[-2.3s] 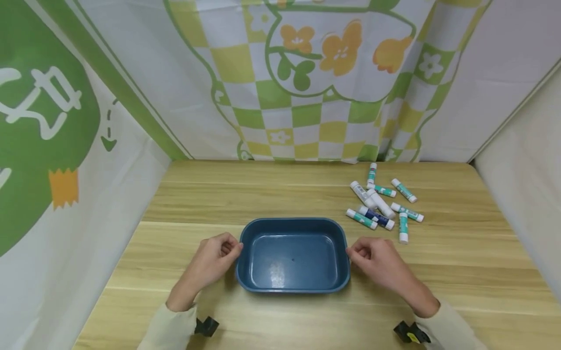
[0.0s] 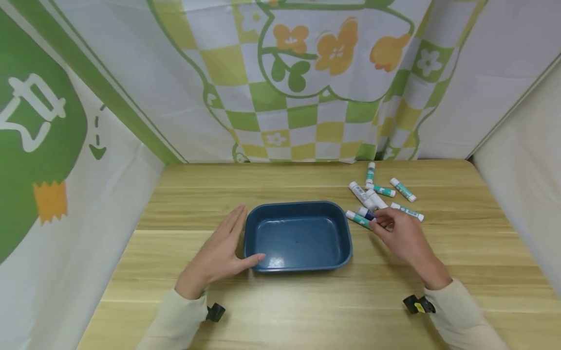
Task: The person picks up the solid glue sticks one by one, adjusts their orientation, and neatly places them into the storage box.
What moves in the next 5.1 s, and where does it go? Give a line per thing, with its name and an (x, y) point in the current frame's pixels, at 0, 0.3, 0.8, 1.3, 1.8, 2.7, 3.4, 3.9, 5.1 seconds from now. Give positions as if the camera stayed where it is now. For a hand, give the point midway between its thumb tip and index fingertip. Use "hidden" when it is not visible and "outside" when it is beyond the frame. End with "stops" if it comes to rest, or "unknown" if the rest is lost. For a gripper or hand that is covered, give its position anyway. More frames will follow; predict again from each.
teal and white glue stick: (360, 220) (360, 220) (361, 220) (360, 221) (359, 223) (355, 218) (340, 219) (335, 229) (327, 236)
right hand: (362, 219) (361, 220) (359, 227) (358, 228) (355, 231) (356, 226) (340, 227) (331, 235) (324, 240)

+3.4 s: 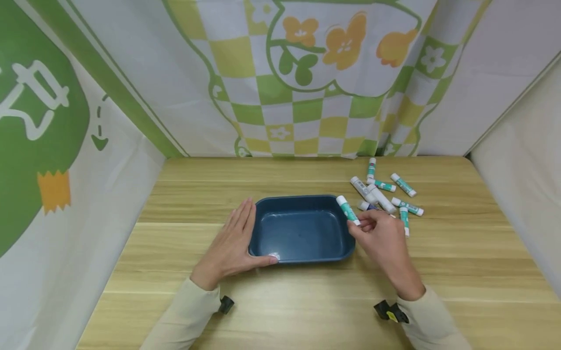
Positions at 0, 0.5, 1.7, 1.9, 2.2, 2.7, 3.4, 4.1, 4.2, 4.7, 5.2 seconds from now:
dark blue plastic storage box: (302, 229) (302, 229) (302, 229) (302, 229) (302, 229) (302, 229) (306, 228) (310, 227) stops
teal and white glue stick: (348, 211) (343, 221) (337, 227) (346, 227) stops
teal and white glue stick: (405, 221) (405, 221) (405, 221) (405, 221) (405, 221) (405, 221) (407, 220) (404, 219) (403, 219) (406, 219) (415, 214)
right hand: (344, 221) (335, 229) (328, 234) (332, 227) (350, 226) (382, 224) (396, 233) (392, 232) (393, 232) (398, 232) (409, 224)

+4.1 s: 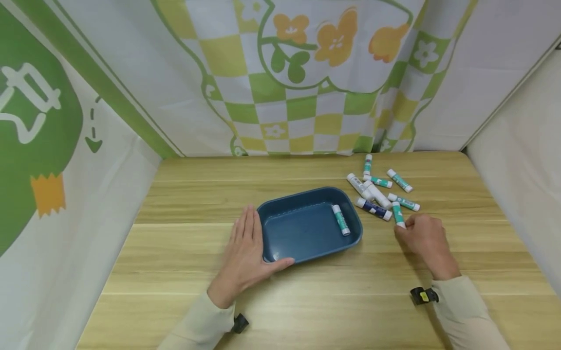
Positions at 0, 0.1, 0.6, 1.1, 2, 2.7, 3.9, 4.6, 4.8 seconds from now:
teal and white glue stick: (399, 215) (398, 215) (401, 216) (409, 210) (346, 199) (334, 220) (324, 199) (342, 195) (340, 201)
right hand: (389, 229) (389, 229) (394, 228) (405, 220) (349, 208) (336, 224) (311, 207) (333, 205) (331, 211)

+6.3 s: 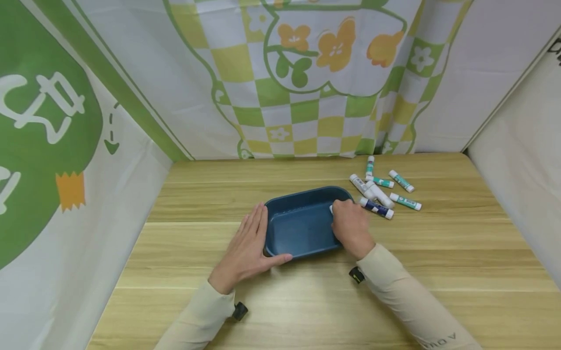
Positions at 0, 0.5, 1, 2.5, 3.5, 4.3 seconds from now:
navy and white glue stick: (377, 208) (377, 208) (377, 208) (374, 208) (372, 200) (354, 197)
right hand: (327, 217) (342, 212) (365, 197) (375, 219) (372, 211) (357, 206)

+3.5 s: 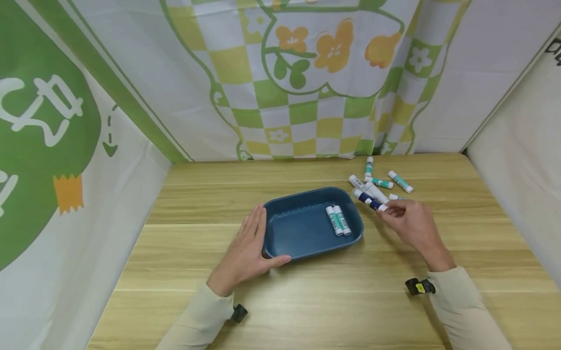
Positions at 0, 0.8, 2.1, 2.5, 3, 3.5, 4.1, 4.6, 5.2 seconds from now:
navy and white glue stick: (371, 201) (353, 199) (332, 218) (278, 243) stops
right hand: (372, 211) (356, 207) (326, 223) (330, 218) (359, 205) (382, 202) (377, 204) (376, 206) (380, 197)

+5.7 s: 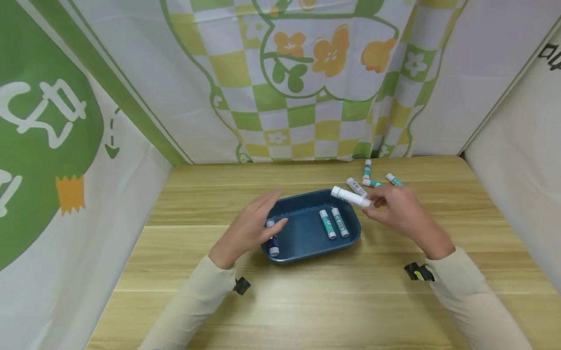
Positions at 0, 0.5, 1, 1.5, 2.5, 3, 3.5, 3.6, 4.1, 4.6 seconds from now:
white glue stick: (352, 197) (326, 215) (319, 208) (311, 191) (317, 194) (320, 210) (321, 220) (320, 221) (319, 227) (319, 227)
left hand: (279, 205) (301, 216) (296, 213) (293, 204) (280, 223) (271, 230) stops
right hand: (356, 206) (333, 221) (329, 207) (308, 201) (307, 204) (312, 219) (315, 230) (315, 231) (321, 224) (344, 204)

